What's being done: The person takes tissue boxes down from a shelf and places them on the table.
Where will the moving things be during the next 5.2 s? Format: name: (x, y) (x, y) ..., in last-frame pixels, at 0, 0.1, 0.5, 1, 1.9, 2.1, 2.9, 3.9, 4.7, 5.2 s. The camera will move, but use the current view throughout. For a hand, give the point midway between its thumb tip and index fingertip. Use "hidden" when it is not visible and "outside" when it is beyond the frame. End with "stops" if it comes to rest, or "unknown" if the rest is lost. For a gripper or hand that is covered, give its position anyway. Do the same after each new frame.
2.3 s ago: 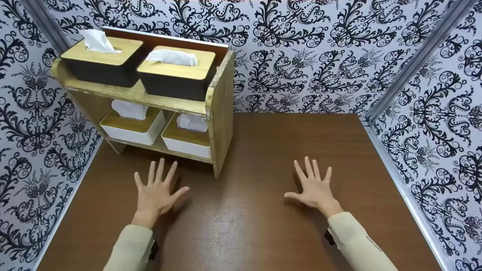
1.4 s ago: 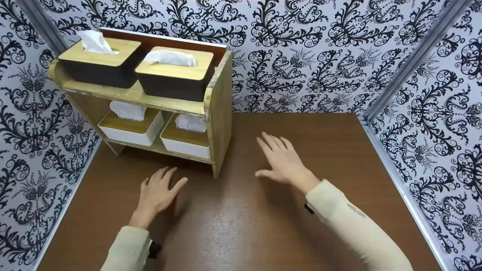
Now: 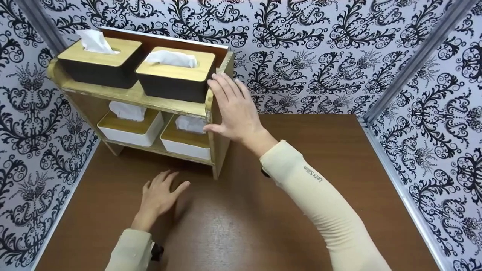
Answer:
wooden two-tier shelf: (152, 102) (152, 102) (152, 103) (152, 103) (165, 99) (172, 98) (198, 96) (224, 96) stops
black tissue box with wooden lid: (176, 75) (176, 75) (176, 75) (176, 75) (196, 71) (204, 70) (238, 67) (264, 64) stops
black tissue box with wooden lid: (101, 62) (101, 62) (101, 62) (101, 62) (120, 62) (127, 62) (159, 62) (184, 62) stops
right hand: (207, 108) (208, 107) (208, 107) (207, 103) (226, 98) (234, 97) (268, 91) (294, 87) stops

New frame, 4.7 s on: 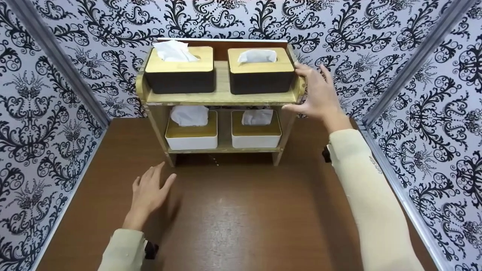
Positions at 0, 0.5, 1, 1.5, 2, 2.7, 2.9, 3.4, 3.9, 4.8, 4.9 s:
left hand: (170, 170) (166, 154) (152, 129) (147, 98) (159, 90) (161, 87) unknown
right hand: (292, 90) (291, 90) (294, 85) (291, 82) (274, 74) unknown

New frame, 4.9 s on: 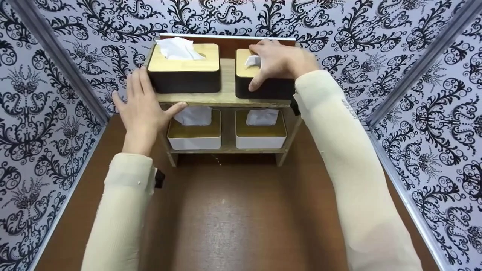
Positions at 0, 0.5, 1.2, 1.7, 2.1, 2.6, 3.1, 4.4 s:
black tissue box with wooden lid: (267, 72) (268, 73) (268, 78) (269, 91) (272, 106) (276, 123) (278, 143) (302, 166)
right hand: (250, 67) (249, 68) (245, 75) (247, 91) (250, 111) (255, 132) (260, 155) (288, 173)

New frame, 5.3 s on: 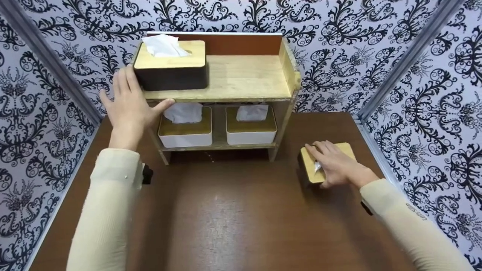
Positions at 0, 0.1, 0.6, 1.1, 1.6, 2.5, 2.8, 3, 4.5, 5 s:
black tissue box with wooden lid: (328, 164) (332, 165) (354, 165) (360, 168) stops
right hand: (314, 168) (320, 167) (341, 166) (349, 168) (349, 171) (350, 171) (341, 173) (333, 171) (243, 148) (214, 108)

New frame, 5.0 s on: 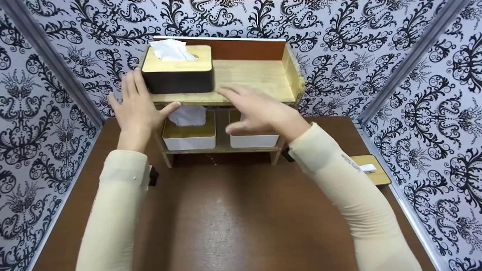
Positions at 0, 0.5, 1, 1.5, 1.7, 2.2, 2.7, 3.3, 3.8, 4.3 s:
black tissue box with wooden lid: (178, 68) (178, 68) (178, 68) (178, 68) (178, 68) (178, 67) (179, 69) (194, 69) (208, 72) (221, 81)
right hand: (220, 111) (206, 80) (196, 65) (188, 59) (184, 59) (178, 62) (178, 71) (189, 68) (203, 71) (216, 80)

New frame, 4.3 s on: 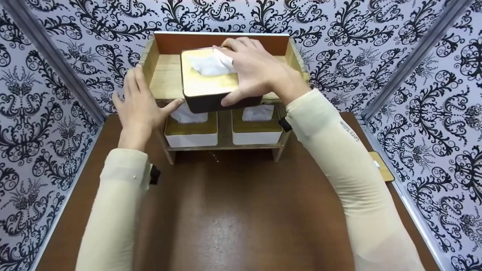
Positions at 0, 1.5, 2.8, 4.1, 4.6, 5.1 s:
black tissue box with wooden lid: (224, 78) (245, 136) (272, 172) (309, 177) stops
right hand: (219, 77) (246, 139) (272, 175) (306, 178) stops

